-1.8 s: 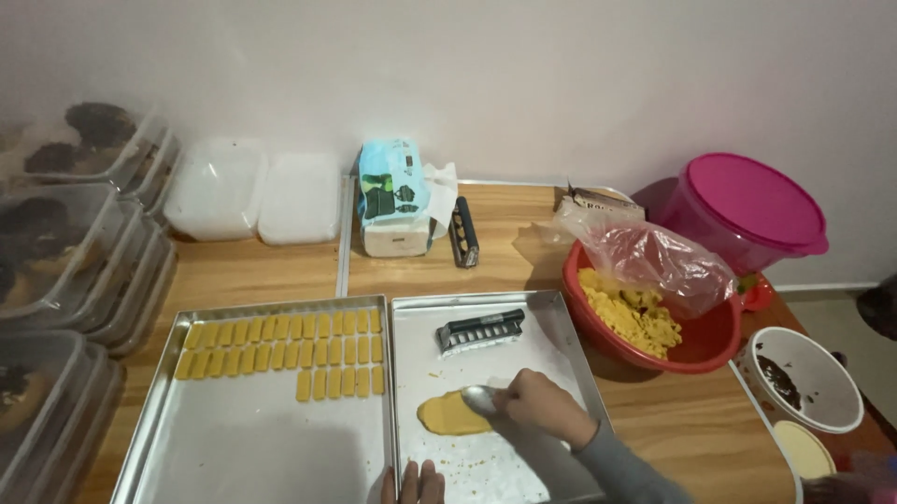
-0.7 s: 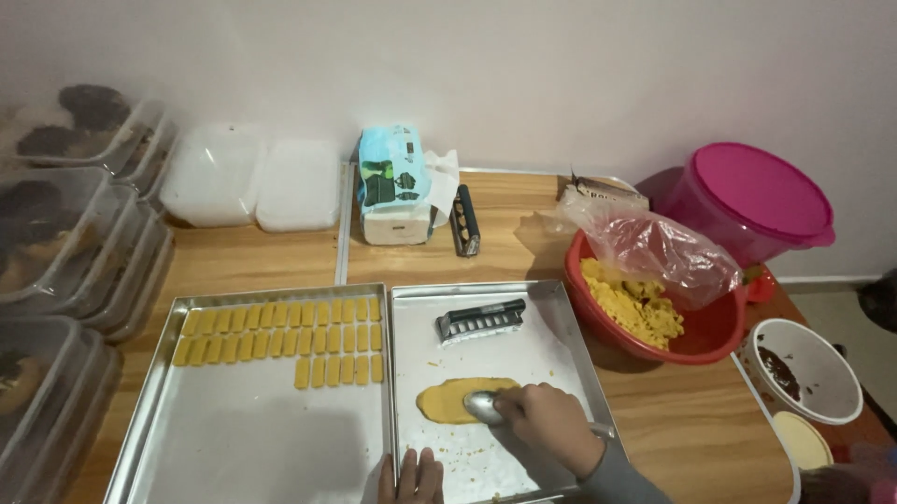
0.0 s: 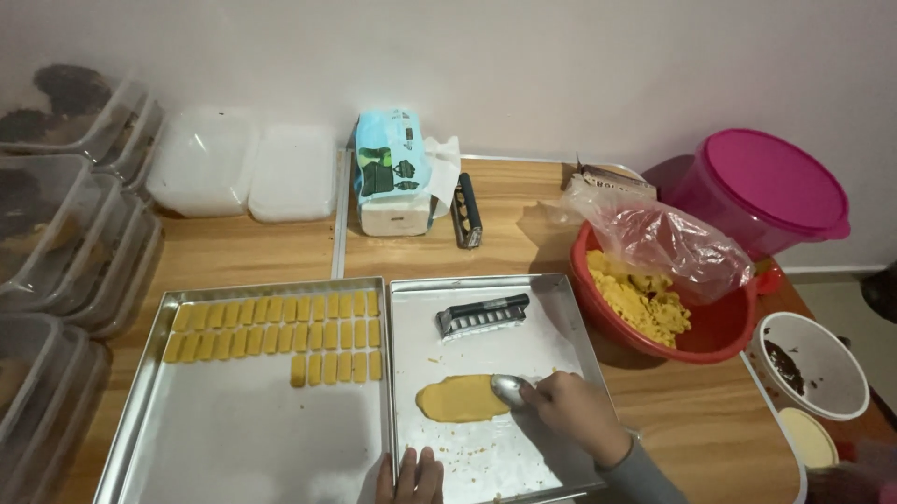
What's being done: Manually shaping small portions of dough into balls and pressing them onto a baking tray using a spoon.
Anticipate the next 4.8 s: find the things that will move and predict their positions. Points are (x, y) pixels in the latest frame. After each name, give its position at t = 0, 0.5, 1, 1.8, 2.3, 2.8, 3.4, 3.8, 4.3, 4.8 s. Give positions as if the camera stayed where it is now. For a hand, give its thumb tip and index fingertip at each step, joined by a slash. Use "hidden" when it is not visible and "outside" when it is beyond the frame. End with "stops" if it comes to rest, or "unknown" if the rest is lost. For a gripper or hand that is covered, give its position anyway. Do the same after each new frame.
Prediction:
metal spoon: (512, 389) (500, 387) (505, 387) (499, 398) (512, 371) (511, 363) (485, 384) (465, 416) (453, 406) (455, 395)
right hand: (522, 387)/(543, 412) (516, 384)/(541, 410) (515, 385)/(539, 413) (511, 393)/(532, 412) (520, 374)/(549, 401) (517, 367)/(537, 397) (497, 381)/(528, 408) (479, 416)/(490, 423) (469, 402)/(480, 415) (469, 391)/(481, 402)

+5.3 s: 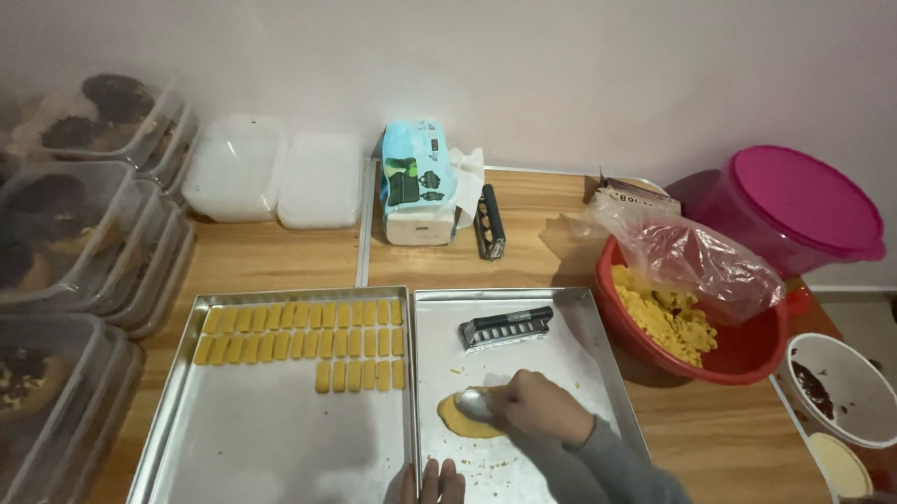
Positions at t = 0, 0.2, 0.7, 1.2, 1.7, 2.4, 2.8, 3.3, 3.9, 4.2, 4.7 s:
metal spoon: (475, 405) (468, 401) (461, 405) (462, 414) (471, 411) (483, 394) (500, 395) (501, 399) (491, 409) (492, 412) (518, 398)
right hand: (495, 400)/(510, 422) (482, 395)/(507, 421) (477, 402)/(499, 426) (477, 408)/(492, 426) (488, 409)/(499, 425) (497, 390)/(519, 419) (513, 390)/(534, 414) (514, 396)/(526, 414) (506, 408)/(517, 425) (509, 407)/(511, 421) (530, 394)/(558, 424)

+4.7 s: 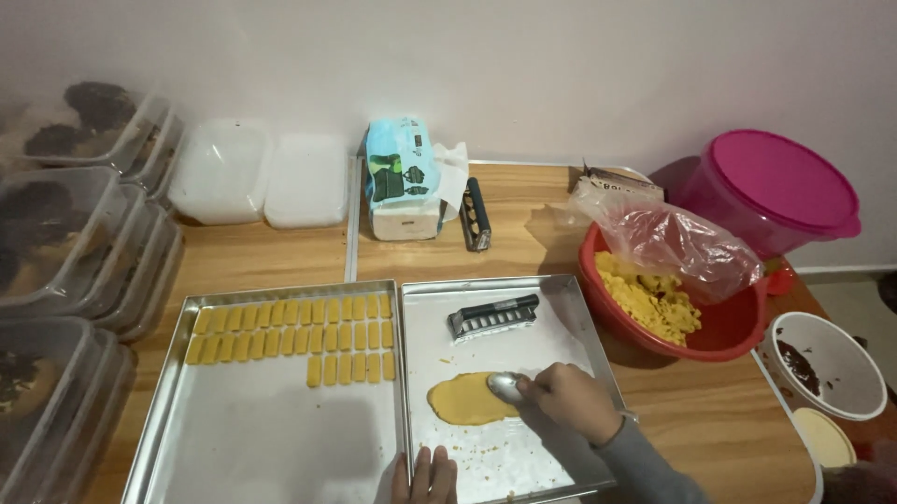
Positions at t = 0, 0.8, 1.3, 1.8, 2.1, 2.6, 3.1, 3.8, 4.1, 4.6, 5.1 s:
metal spoon: (507, 386) (516, 390) (504, 405) (489, 413) (485, 409) (469, 402) (460, 391) (464, 385) (452, 392) (449, 413) (463, 409)
right hand: (519, 382)/(548, 410) (530, 386)/(558, 409) (517, 400)/(528, 408) (502, 412)/(504, 414) (497, 407)/(516, 424) (484, 399)/(507, 415) (473, 383)/(494, 409) (480, 383)/(483, 402) (471, 386)/(468, 396) (459, 414)/(475, 426) (478, 403)/(484, 415)

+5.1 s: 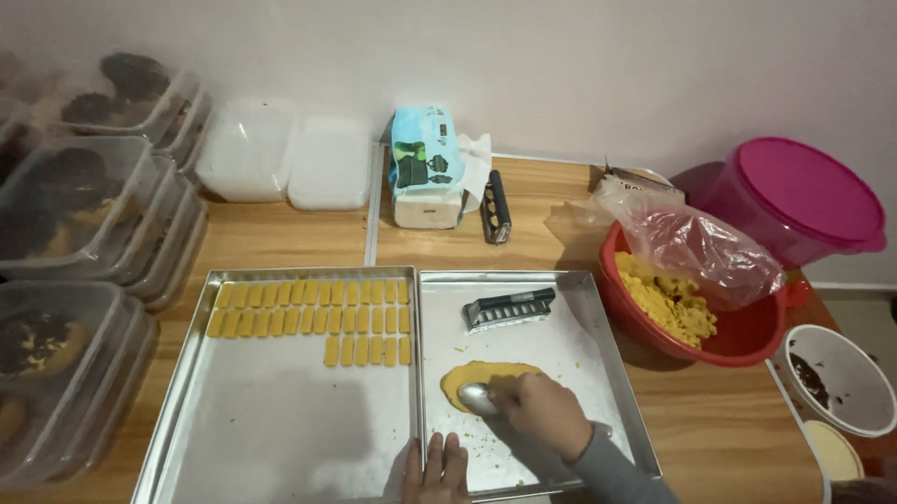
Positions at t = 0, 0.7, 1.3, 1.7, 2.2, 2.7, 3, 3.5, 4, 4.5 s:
metal spoon: (478, 399) (495, 388) (511, 375) (493, 376) (485, 377) (503, 363) (501, 368) (491, 362) (500, 356) (499, 370)
right hand: (493, 394)/(498, 407) (510, 388)/(509, 401) (524, 375)/(531, 388) (508, 370)/(526, 391) (500, 374)/(519, 396) (510, 369)/(522, 397) (510, 362)/(535, 381) (503, 358)/(534, 382) (506, 355)/(530, 383) (509, 363)/(531, 386)

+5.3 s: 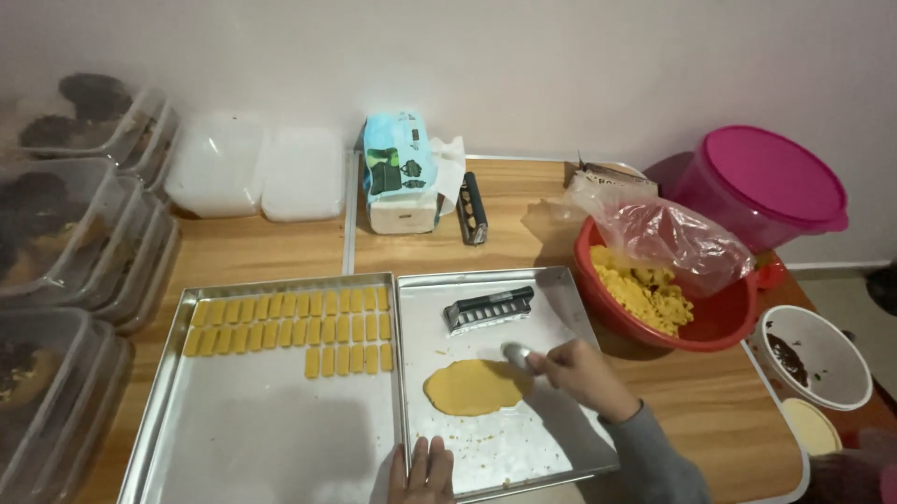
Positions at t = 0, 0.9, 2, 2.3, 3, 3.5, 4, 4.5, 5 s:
metal spoon: (520, 357) (500, 402) (449, 390) (450, 393) (462, 383) (478, 374) (486, 374) (473, 364) (488, 356)
left hand: (455, 474)/(448, 451) (453, 457)/(446, 457) (452, 463)/(448, 457) (453, 455)/(448, 454) (454, 469)/(449, 455) (450, 452)/(448, 451) stops
right hand: (528, 359)/(547, 387) (513, 396)/(525, 409) (465, 381)/(465, 390) (462, 387)/(487, 400) (476, 379)/(489, 393) (487, 370)/(509, 390) (495, 366)/(518, 391) (481, 358)/(509, 381) (498, 354)/(526, 382)

